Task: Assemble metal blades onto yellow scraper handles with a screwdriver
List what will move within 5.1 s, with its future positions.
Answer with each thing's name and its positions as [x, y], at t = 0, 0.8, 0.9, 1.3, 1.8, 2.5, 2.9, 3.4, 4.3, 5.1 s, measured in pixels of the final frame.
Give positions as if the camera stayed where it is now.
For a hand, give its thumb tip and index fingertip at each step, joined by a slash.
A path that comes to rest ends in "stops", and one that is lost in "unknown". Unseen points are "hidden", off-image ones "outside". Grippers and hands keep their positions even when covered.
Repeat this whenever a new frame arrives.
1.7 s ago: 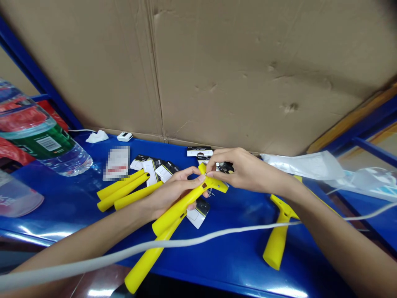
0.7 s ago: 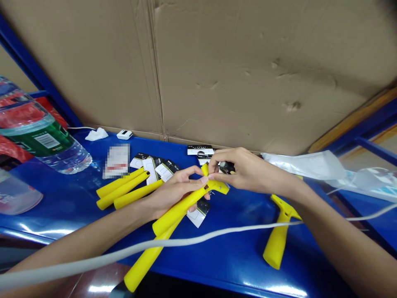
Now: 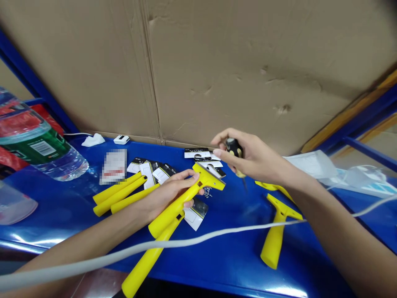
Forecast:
yellow scraper with blade: [182, 201] [181, 199] [181, 196] [208, 165] [215, 161] [190, 163] [180, 170] [182, 175] [191, 201] [190, 204]
black and yellow screwdriver: [234, 152] [225, 166] [226, 165] [225, 161] [228, 160] [239, 146] [213, 190] [215, 188] [223, 164] [225, 165]
left hand: [202, 175]/[201, 180] [204, 171]/[199, 172] [205, 172]/[199, 172] [208, 168]/[214, 168] [214, 167]/[222, 165] [209, 146]/[203, 138] [188, 147]/[187, 147] [192, 151]/[191, 149] [216, 176]/[211, 168] [217, 177]/[210, 171]
right hand: [214, 156]/[214, 148] [207, 182]/[204, 173] [209, 182]/[209, 174] [215, 161]/[212, 164] [226, 158]/[217, 158] [222, 147]/[227, 139] [211, 201]/[207, 200] [210, 194]/[209, 197] [209, 169]/[206, 171] [210, 169]/[209, 173]

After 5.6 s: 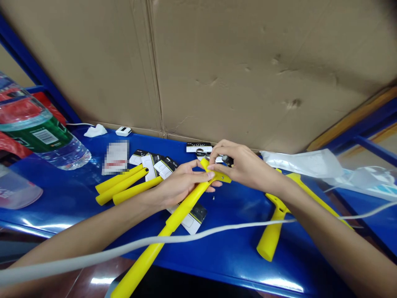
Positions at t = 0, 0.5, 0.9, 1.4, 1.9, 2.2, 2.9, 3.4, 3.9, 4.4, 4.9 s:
yellow scraper with blade: [191, 199] [193, 195] [194, 197] [194, 198] [194, 198] [196, 199] [193, 187] stops
black and yellow screwdriver: [226, 160] [250, 135] [236, 142] [238, 141] [239, 150] [229, 150] [229, 149] [236, 146] [239, 144] [231, 147] [232, 141]
left hand: [218, 175]/[214, 168] [211, 173]/[209, 169] [213, 175]/[212, 170] [213, 175]/[213, 170] [213, 176]/[213, 170] [212, 176]/[207, 172] [205, 162]/[199, 160] [207, 165]/[201, 163] [205, 161]/[199, 161] stops
right hand: [210, 165]/[212, 167] [244, 139]/[246, 116] [227, 151]/[232, 136] [228, 149]/[233, 135] [222, 161]/[229, 152] [225, 160]/[211, 149] [231, 157]/[217, 156] [232, 156]/[222, 153] [237, 157]/[225, 156] [222, 158]/[216, 153] [223, 152]/[222, 144]

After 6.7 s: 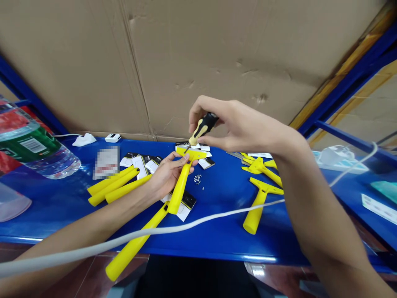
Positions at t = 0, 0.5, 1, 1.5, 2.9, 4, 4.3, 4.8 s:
right hand: [198, 144]/[192, 130] [199, 142]/[193, 129] [200, 144]/[194, 127] [198, 145]/[191, 128] [201, 141]/[195, 132] [197, 138]/[198, 124] [199, 139]/[197, 127] [200, 141]/[198, 135]

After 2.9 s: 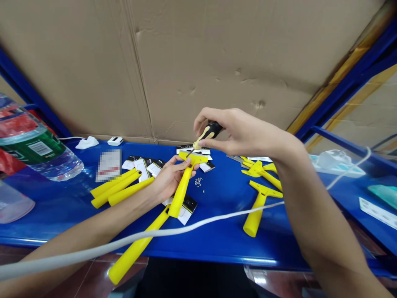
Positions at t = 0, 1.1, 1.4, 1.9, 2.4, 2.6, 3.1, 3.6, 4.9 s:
yellow scraper with blade: [182, 185] [183, 184] [182, 184] [184, 184] [183, 184] [183, 183] [184, 181] [170, 158] [174, 160]
black and yellow screwdriver: [207, 134] [206, 131] [205, 131] [205, 135] [205, 131] [206, 130] [213, 112] [205, 132] [234, 154]
black and white card sleeve: hidden hidden hidden hidden hidden hidden hidden [191, 144] [207, 149]
left hand: [191, 160]/[186, 159] [192, 160]/[186, 159] [192, 160]/[186, 160] [193, 160]/[186, 159] [193, 160]/[184, 159] [193, 159]/[183, 158] [193, 156]/[187, 152] [172, 137]/[168, 137] [179, 137]/[175, 137]
right hand: [203, 145]/[197, 137] [199, 142]/[199, 130] [201, 143]/[199, 132] [202, 145]/[200, 139] [196, 143]/[204, 136] [194, 141]/[205, 135] [203, 110]/[214, 103] [197, 138]/[202, 139] [226, 154]/[220, 155]

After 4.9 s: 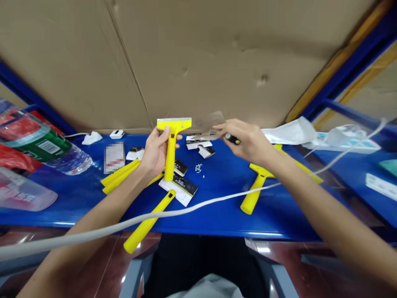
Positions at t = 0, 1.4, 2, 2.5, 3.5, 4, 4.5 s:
yellow scraper with blade: [171, 149] [229, 102] [238, 118] [243, 150] [256, 144] [241, 141] [253, 165]
black and yellow screwdriver: [231, 138] [259, 149] [265, 145] [275, 143] [256, 153] [248, 153] [255, 150]
black and white card sleeve: [203, 136] [221, 143] [231, 129] [244, 122] [239, 115] [220, 119] [227, 122]
left hand: [174, 126]/[170, 126] [227, 74]/[223, 68] [246, 98]/[239, 94] [231, 128]/[236, 128] [234, 57]/[238, 104] [242, 102]/[239, 79] [249, 105]/[248, 93]
right hand: [223, 139]/[217, 140] [236, 143]/[245, 145] [247, 134]/[253, 137] [266, 124]/[266, 124] [236, 148]/[232, 128] [226, 152]/[234, 128] [238, 142]/[228, 136]

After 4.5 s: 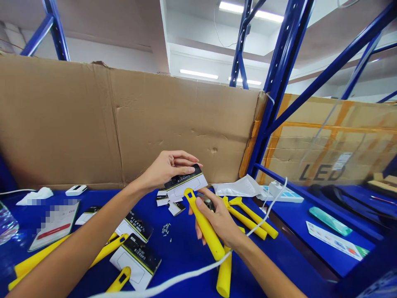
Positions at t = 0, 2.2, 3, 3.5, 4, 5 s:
yellow scraper with blade: [202, 219] [118, 243] [105, 257] stops
black and yellow screwdriver: [209, 205] [226, 194] [201, 186] [205, 181] [205, 187] [188, 184]
black and white card sleeve: [185, 182] [139, 219] stops
yellow scraper handle: [225, 269] [225, 269] [208, 226] [175, 219] [184, 222] [176, 237]
metal blade: hidden [204, 196] [204, 196] [204, 196] [204, 196] [194, 209]
yellow scraper in card sleeve: [119, 281] [86, 255] [89, 253] stops
left hand: [197, 171]/[198, 163] [107, 266]/[126, 238] [207, 227]/[197, 208] [179, 202]/[179, 206] [186, 217]/[185, 231] [190, 222]/[191, 222]
right hand: [194, 199]/[190, 193] [220, 214]/[220, 201] [196, 208]/[199, 196] [203, 195]/[204, 189] [208, 202]/[207, 196] [179, 200]/[185, 196]

